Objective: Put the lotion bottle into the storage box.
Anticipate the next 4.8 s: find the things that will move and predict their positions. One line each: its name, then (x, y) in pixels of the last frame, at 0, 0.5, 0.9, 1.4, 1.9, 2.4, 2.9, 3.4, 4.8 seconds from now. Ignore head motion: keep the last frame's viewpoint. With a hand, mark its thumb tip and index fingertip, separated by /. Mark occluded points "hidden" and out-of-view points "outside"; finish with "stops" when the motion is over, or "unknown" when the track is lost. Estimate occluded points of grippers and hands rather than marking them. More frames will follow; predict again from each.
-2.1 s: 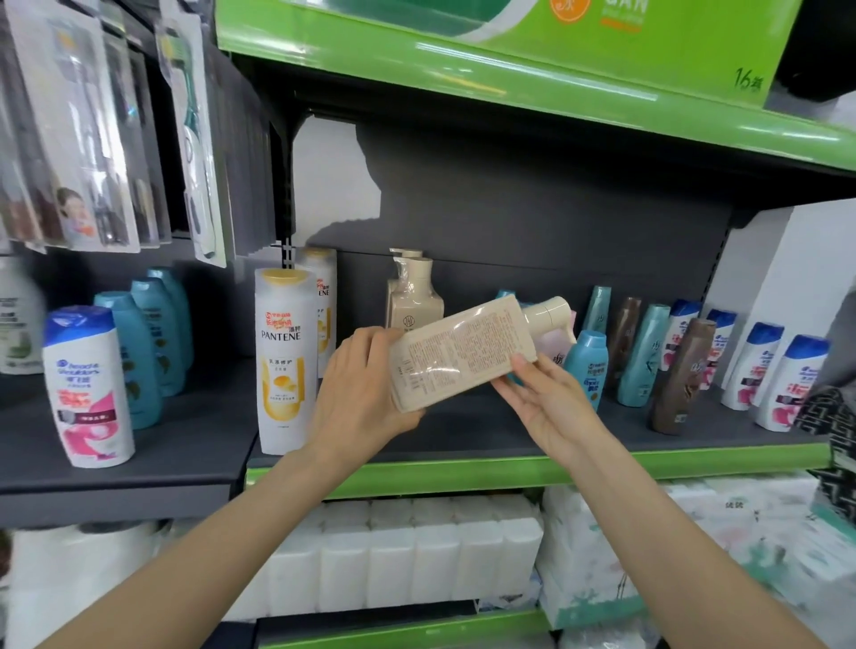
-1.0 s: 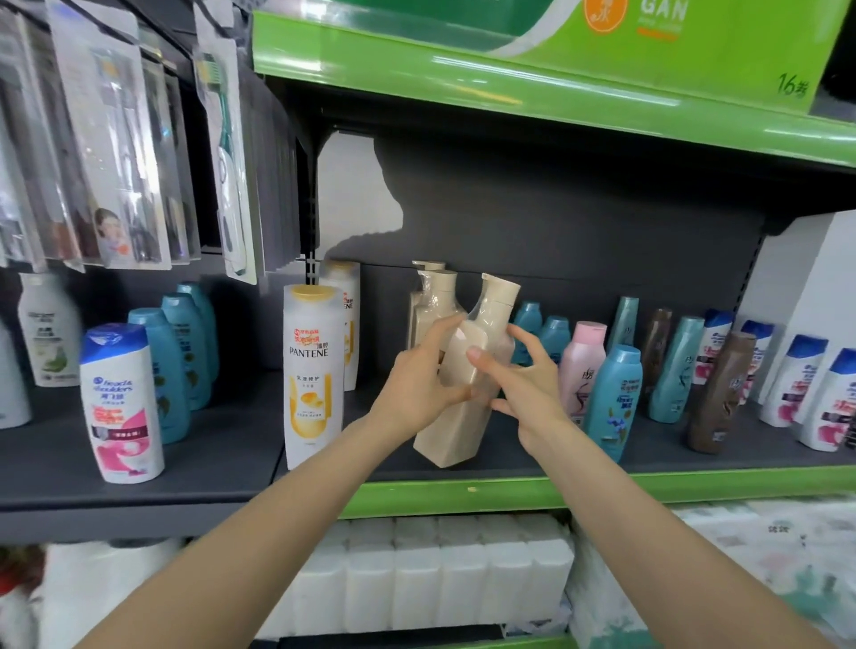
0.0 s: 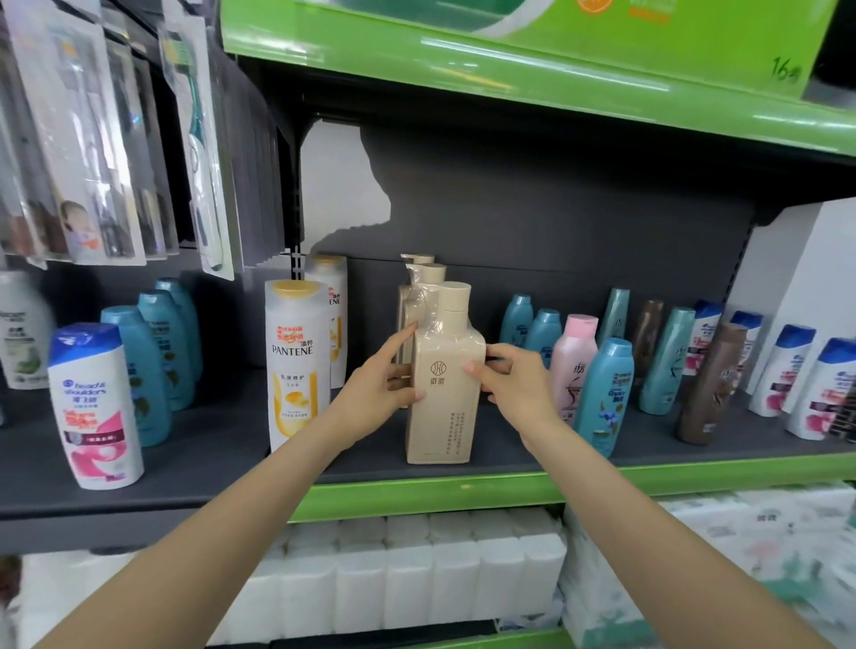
beige pump lotion bottle: (420, 314) (420, 314) (420, 314) (443, 280) (499, 323) (559, 378) (588, 446) (595, 432) (634, 414)
left hand: (425, 393)/(415, 320) (451, 295)/(449, 256) (451, 311)/(453, 280) (451, 312)/(453, 281) (458, 306)/(454, 278) (530, 330)/(531, 287) (588, 407)/(551, 374) (562, 371)/(556, 357) (594, 368)/(586, 358)
right hand: (462, 362)/(465, 351) (479, 296)/(482, 285) (445, 282)/(438, 255) (441, 277)/(445, 263) (487, 290)/(501, 288) (541, 287)/(563, 292) (572, 304)/(578, 313) (577, 418)/(559, 409) (638, 411)/(628, 397)

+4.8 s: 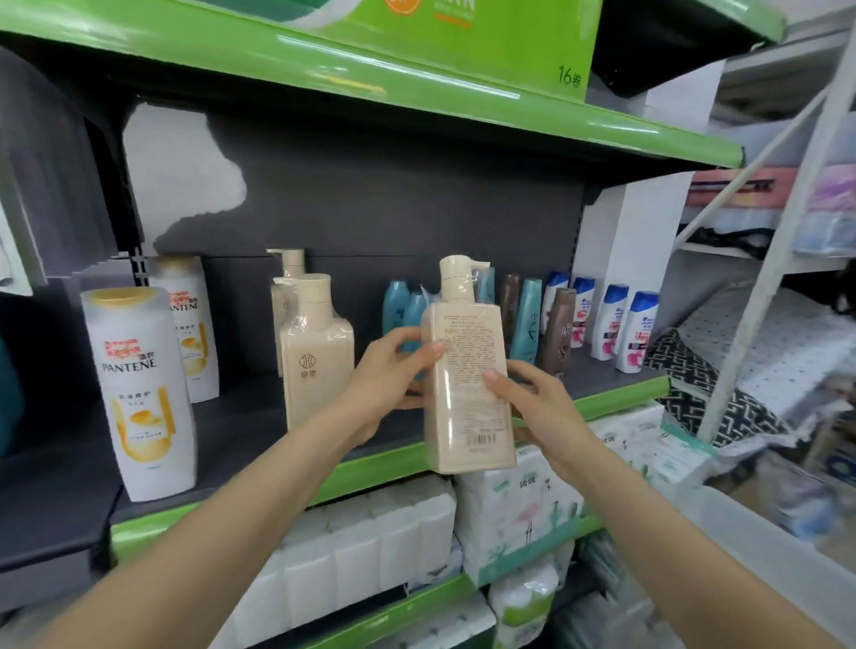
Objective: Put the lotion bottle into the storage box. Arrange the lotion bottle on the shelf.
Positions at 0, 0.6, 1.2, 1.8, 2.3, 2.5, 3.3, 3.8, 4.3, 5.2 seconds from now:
beige pump lotion bottle: (467, 375) (720, 428) outside (806, 520) (782, 541) stops
left hand: (443, 341)/(440, 333) (710, 399)/(666, 380) (847, 429)/(819, 434) (820, 502)/(804, 493) (794, 526)/(772, 514) (788, 529)/(765, 516) (716, 504)/(701, 508) (535, 597)/(522, 611) (328, 594)/(324, 598) (263, 262)/(266, 258)
right hand: (483, 373)/(477, 362) (687, 432)/(697, 394) (842, 526)/(848, 465) (812, 522)/(806, 515) (782, 543)/(774, 535) (777, 542)/(769, 533) (764, 522)/(757, 529) (597, 582)/(584, 578) (404, 572)/(399, 569) (332, 276)/(328, 270)

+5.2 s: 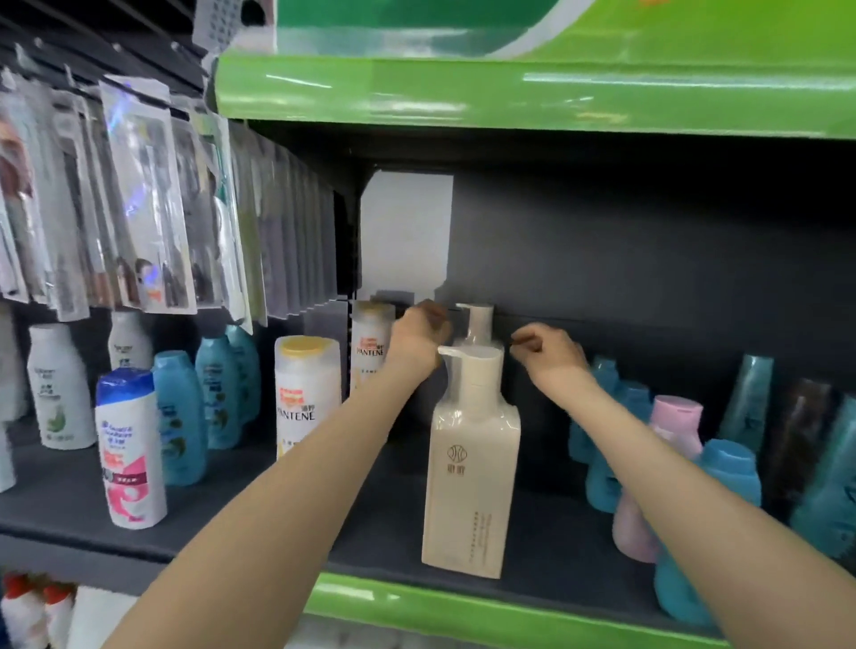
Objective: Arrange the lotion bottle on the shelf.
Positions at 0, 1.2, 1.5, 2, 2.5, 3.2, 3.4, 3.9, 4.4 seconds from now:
beige pump lotion bottle: (477, 335) (491, 352) (523, 371) (581, 403) (613, 610) outside outside outside outside
left hand: (440, 319)/(446, 315) (488, 320)/(487, 311) (526, 292)/(514, 283) (594, 287)/(566, 271) (660, 380)/(617, 364) outside/(643, 582) outside unknown
right hand: (513, 344)/(511, 335) (487, 354)/(498, 335) (512, 327)/(528, 306) (559, 332)/(583, 300) (596, 479)/(671, 384) outside outside outside outside

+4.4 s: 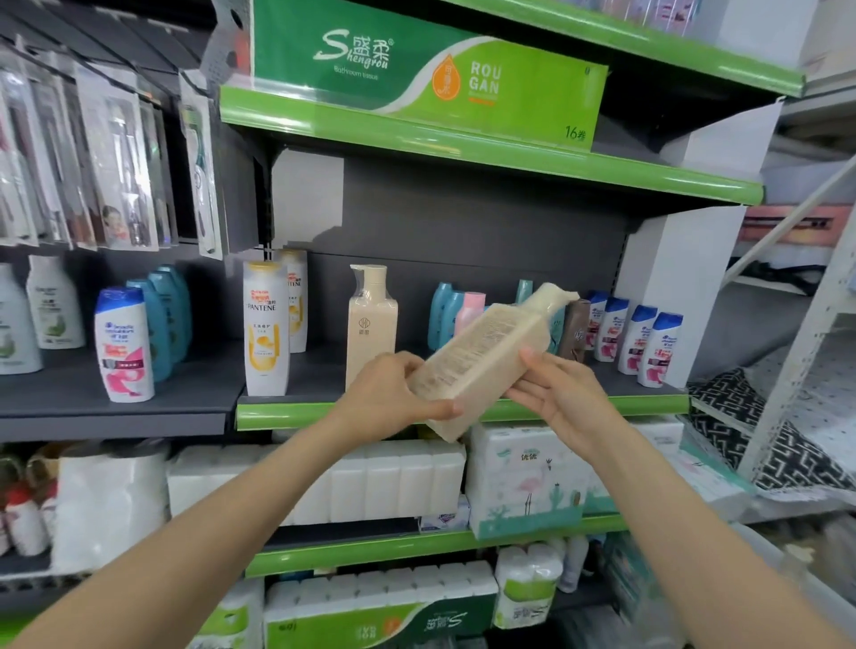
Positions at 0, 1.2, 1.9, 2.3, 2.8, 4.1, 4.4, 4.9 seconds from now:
beige pump lotion bottle: (487, 361) (519, 352) (440, 322) (428, 303) (409, 291) (358, 284) (361, 279) (346, 281)
left hand: (461, 406)/(437, 371) (473, 371)/(477, 384) (429, 260)/(423, 247) (440, 242)/(423, 227) (412, 227)/(402, 229) (364, 259)/(362, 251) (359, 247)/(356, 241) (326, 227)/(324, 224)
right hand: (521, 346)/(507, 348) (550, 330)/(529, 334) (423, 308)/(455, 286) (410, 288)/(442, 264) (397, 278)/(417, 256) (367, 282)/(367, 273) (370, 267)/(370, 260) (344, 225)/(336, 221)

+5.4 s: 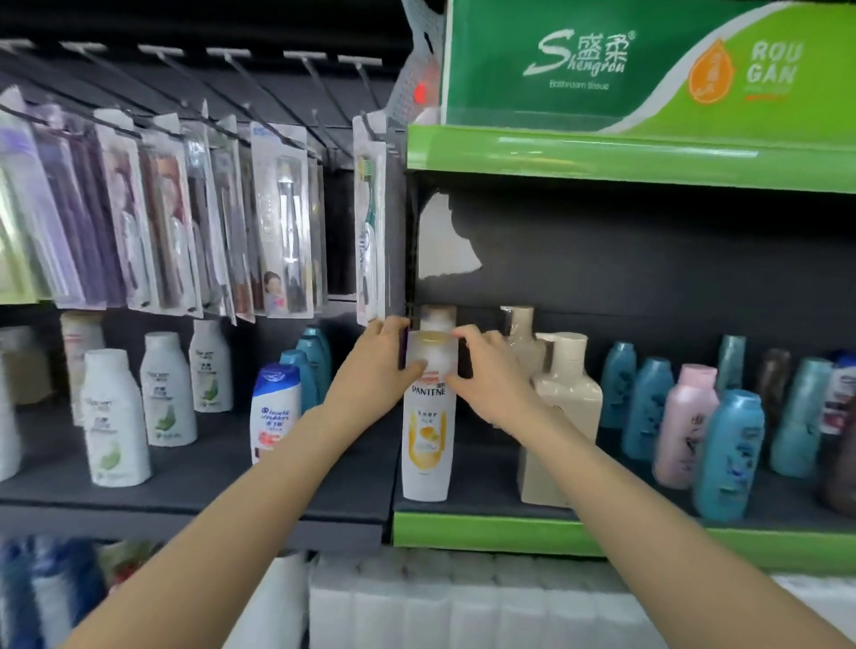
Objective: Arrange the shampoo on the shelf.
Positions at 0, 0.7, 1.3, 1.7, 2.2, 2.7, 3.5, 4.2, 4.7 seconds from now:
white Pantene shampoo bottle: (429, 416) (430, 412) (445, 397) (430, 389) (419, 397) (407, 392) (421, 397) (428, 414) (430, 414)
left hand: (425, 360)/(410, 320) (446, 415)/(425, 382) (401, 448)/(399, 408) (379, 436)/(375, 388) (377, 456)/(376, 395) (361, 453)/(356, 391) (396, 463)/(396, 407) (432, 427)/(424, 369) (432, 418)/(424, 378)
right hand: (443, 368)/(445, 329) (431, 377)/(454, 336) (469, 351)/(502, 342) (457, 360)/(460, 365) (447, 370)/(442, 361) (436, 386)/(466, 350) (430, 373)/(466, 335) (427, 380)/(448, 335) (433, 370)/(447, 347)

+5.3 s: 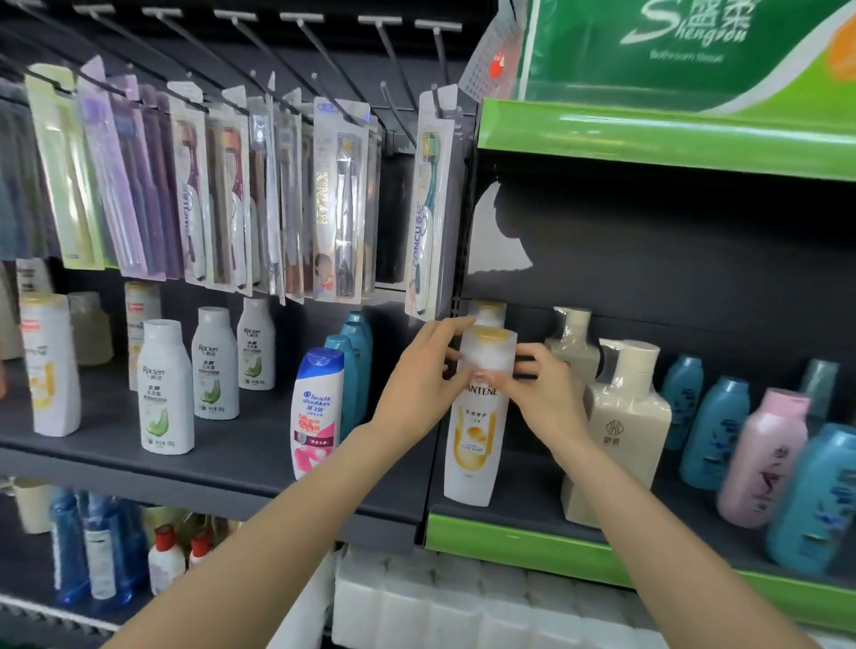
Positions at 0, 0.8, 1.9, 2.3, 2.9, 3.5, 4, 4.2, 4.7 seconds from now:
white Pantene shampoo bottle: (488, 314) (483, 324) (547, 360) (544, 411) (502, 464) (486, 447) (485, 457) (484, 458) (475, 439)
left hand: (478, 364)/(478, 312) (484, 356)/(484, 324) (490, 358)/(484, 332) (492, 359)/(486, 322) (504, 492)/(505, 418) (452, 478)/(432, 427) (417, 518)/(431, 446) (418, 527)/(425, 442) (397, 494)/(400, 419)
right hand: (484, 367)/(500, 345) (476, 309)/(481, 298) (531, 294)/(557, 269) (526, 327)/(558, 309) (562, 389)/(568, 374) (566, 398)/(557, 398) (557, 417)/(558, 408) (566, 426)/(562, 392) (547, 450)/(550, 392)

